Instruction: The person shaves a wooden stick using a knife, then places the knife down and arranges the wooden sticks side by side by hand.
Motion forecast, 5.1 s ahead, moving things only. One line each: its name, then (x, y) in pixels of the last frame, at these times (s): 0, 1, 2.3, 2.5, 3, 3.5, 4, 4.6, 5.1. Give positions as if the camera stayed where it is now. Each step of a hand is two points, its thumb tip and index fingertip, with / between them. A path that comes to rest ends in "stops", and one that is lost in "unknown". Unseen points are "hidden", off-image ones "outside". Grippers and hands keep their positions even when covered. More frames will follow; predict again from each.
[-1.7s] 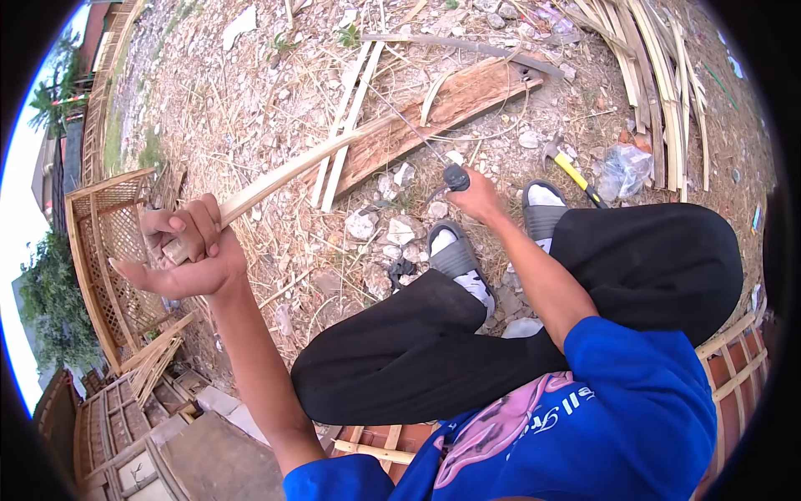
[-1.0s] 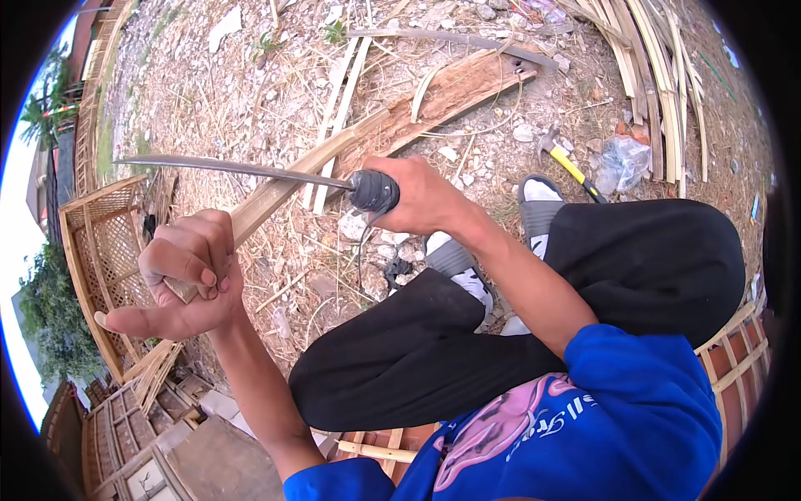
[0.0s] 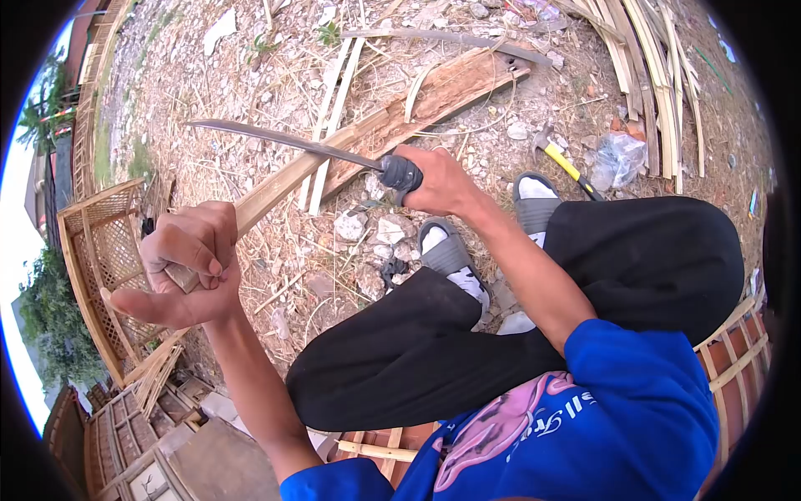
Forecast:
long knife with black handle: (325, 150) (409, 132) (385, 122) (381, 143) (340, 154) (351, 156) (393, 156) (355, 106) (358, 114)
flat bamboo stick: (294, 173) (289, 180) (277, 180) (265, 192) (282, 189) (279, 185) (242, 188) (229, 213) (240, 200)
left hand: (107, 311)/(196, 279) (111, 313)/(208, 277) (89, 333)/(160, 289) (108, 374)/(197, 315) (120, 342)/(225, 299) (114, 312)/(213, 283) (81, 266)/(143, 254) (105, 273)/(109, 247) (159, 206)/(116, 229)
right hand: (404, 192)/(394, 169) (448, 175)/(452, 162) (423, 178)/(422, 156) (421, 189)/(417, 166) (407, 196)/(400, 173) (405, 207)/(401, 185) (431, 202)/(432, 187) (386, 183)/(393, 161) (392, 187)/(396, 166)

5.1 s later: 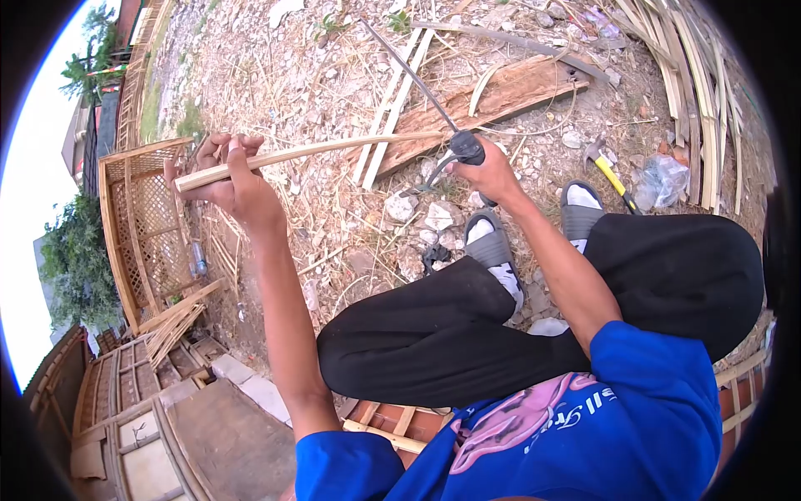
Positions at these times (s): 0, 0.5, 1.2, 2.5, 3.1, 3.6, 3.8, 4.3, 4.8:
long knife with black handle: (429, 96) (436, 117) (400, 143) (364, 143) (357, 156) (390, 144) (373, 151) (370, 144) (367, 146)
flat bamboo stick: (313, 149) (321, 150) (317, 146) (329, 139) (324, 145) (326, 144) (322, 148) (326, 144) (328, 144)
left hand: (232, 140)/(180, 155) (173, 191)/(209, 138) (192, 161)/(216, 146) (193, 150)/(232, 150) (191, 168)/(221, 164) (194, 163)/(224, 162) (193, 171)/(222, 168) (194, 160)/(231, 161) (196, 157)/(236, 164)
right hand: (452, 169)/(457, 151) (461, 177)/(464, 160) (430, 204)/(436, 182) (416, 201)/(418, 181) (408, 216)/(415, 195) (424, 210)/(430, 187) (418, 212)/(420, 189) stops

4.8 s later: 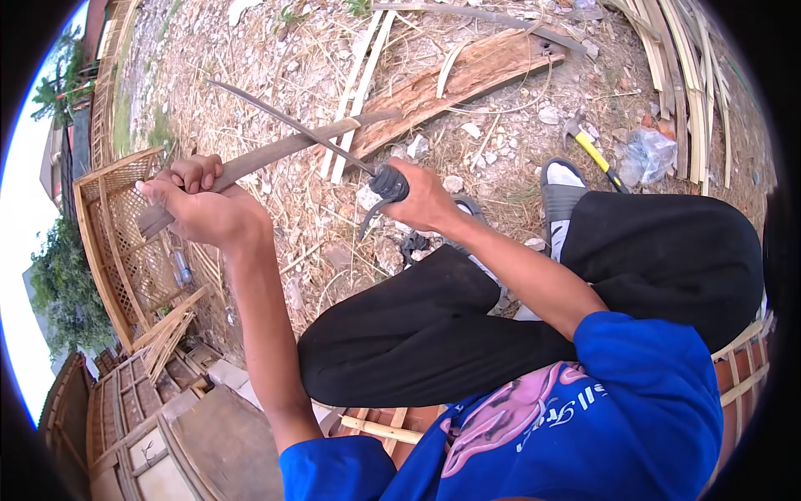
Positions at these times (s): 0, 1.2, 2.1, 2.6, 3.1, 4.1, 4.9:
long knife with black handle: (325, 143) (324, 134) (318, 134) (351, 126) (419, 127) (321, 149) (353, 131)
left hand: (141, 189)/(181, 189) (141, 209)/(193, 217) (142, 188)/(192, 207) (142, 178)/(192, 198) (138, 173)/(187, 197) (145, 212)/(171, 202) (139, 213)/(178, 186)
right hand: (385, 203)/(385, 180) (387, 189)/(385, 164) (387, 189)/(385, 163) (402, 178)/(400, 156) (452, 175)/(454, 157) (378, 214)/(380, 185) (401, 196)/(407, 175)

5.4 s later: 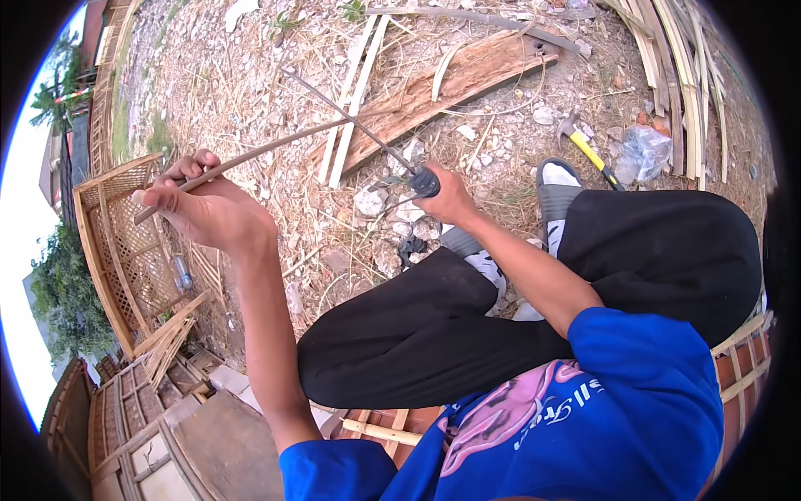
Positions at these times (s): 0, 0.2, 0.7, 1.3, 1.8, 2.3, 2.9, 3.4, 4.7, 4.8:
long knife with black handle: (373, 138) (418, 129) (433, 132) (383, 344) (383, 344) (383, 344) (432, 157) (433, 135) (272, 156) (260, 163)
flat bamboo stick: (267, 148) (270, 150) (223, 172) (206, 196) (242, 194) (284, 193) (244, 173) (242, 166) (264, 158) (263, 157)
left hand: (144, 209)/(177, 186) (142, 217)/(175, 199) (108, 323)/(124, 287) (105, 302)/(112, 283) (128, 237)/(129, 213) (155, 231)/(181, 207) (134, 195)/(121, 185) (119, 179)/(118, 167) (106, 210)/(158, 204) (104, 212)/(158, 200)
right hand: (417, 198)/(421, 174) (435, 182)/(443, 171) (471, 183)/(481, 168) (377, 104)/(329, 61) unknown

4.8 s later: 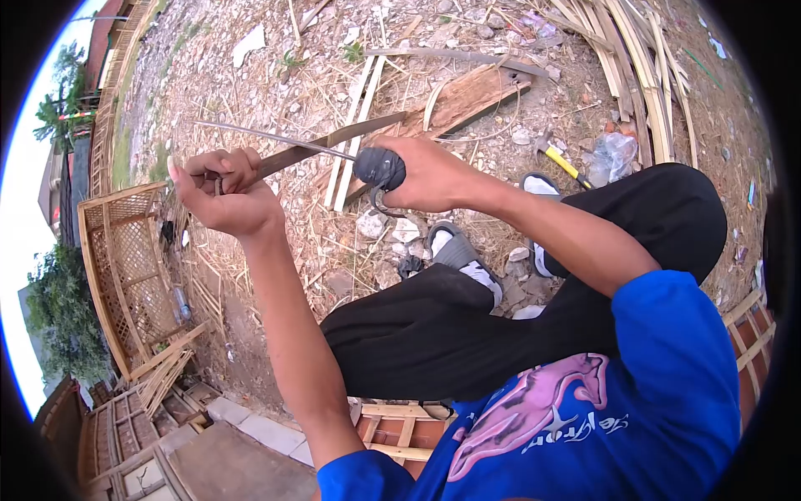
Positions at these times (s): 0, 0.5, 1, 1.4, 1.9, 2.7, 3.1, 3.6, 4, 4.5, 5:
long knife with black handle: (313, 147) (334, 143) (360, 139) (381, 136) (410, 139) (454, 124) (540, 70) (602, 96) (555, 86) stops
flat bamboo stick: (307, 150) (318, 146) (316, 143) (312, 145) (306, 147) (290, 159) (248, 203) (318, 164) (329, 167) (402, 171) (416, 168)
left hand: (167, 175)/(219, 172) (167, 173)/(227, 166) (164, 166)/(214, 167) (162, 171)/(208, 173) (163, 171)/(207, 175) (134, 201)/(169, 204) (103, 323)/(124, 316) (152, 152)/(171, 169) (298, 46)/(316, 58) (419, 51)/(407, 70) (419, 168)/(422, 178)
right hand: (389, 197)/(378, 166) (403, 189)/(388, 161) (420, 185)/(406, 160) (432, 182)/(426, 159) (451, 181)/(449, 161) (496, 153)/(494, 136) (607, 66)/(586, 47) (621, 150)/(630, 128) (545, 119)/(547, 93) (401, 158)/(413, 161) (425, 126)/(429, 141)

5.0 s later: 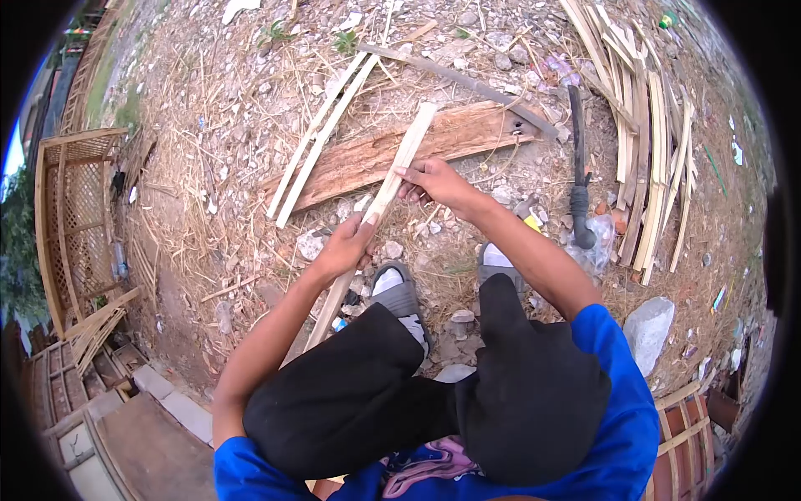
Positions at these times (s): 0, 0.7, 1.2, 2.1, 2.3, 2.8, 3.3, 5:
flat bamboo stick: (373, 215) (337, 206) (325, 192) (359, 193) (362, 195) (326, 259) (318, 241) hidden
gray strip joined to two pale slats: (463, 80) (448, 76) (462, 40) (444, 147) (450, 153) (427, 108) (363, 210) hidden
left hand: (376, 219)/(378, 226) (342, 219)/(330, 215) (329, 210)/(317, 202) (361, 209)/(350, 193) (363, 213)/(351, 196) (330, 293)/(314, 279) (330, 271)/(330, 261) unknown
right hand: (397, 169)/(397, 184) (513, 117)/(526, 94) (536, 112)/(539, 89) (518, 206)/(520, 187) (524, 214)/(527, 194) (517, 201)/(522, 174) (445, 261)/(445, 238) unknown

